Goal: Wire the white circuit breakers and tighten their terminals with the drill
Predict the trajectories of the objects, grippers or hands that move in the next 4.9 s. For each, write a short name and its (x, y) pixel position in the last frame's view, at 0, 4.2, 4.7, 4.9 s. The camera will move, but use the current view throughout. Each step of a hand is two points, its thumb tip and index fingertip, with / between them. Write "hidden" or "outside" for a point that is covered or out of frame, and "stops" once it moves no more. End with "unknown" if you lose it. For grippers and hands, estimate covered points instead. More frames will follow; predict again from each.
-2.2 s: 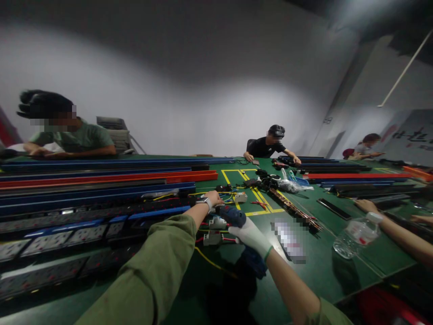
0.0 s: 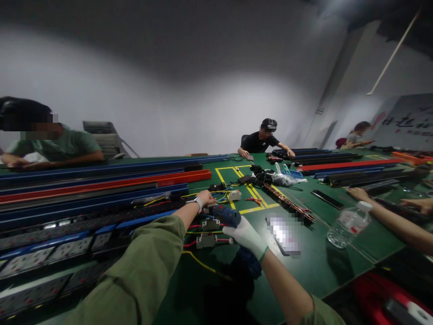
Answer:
blue cordless drill: (227, 217) (261, 197) (259, 195) (256, 199)
white circuit breaker with wires: (208, 207) (217, 213) stops
left hand: (218, 201)/(211, 205) (222, 210)/(221, 210) stops
right hand: (224, 230)/(223, 222) (232, 210)/(231, 200) (256, 212)/(264, 201) unknown

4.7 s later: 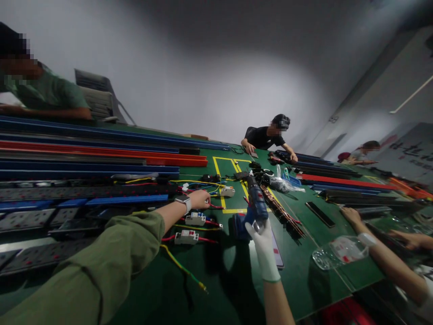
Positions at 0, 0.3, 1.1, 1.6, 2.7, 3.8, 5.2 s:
blue cordless drill: (256, 202) (252, 206) (237, 220) (232, 221) (229, 223) stops

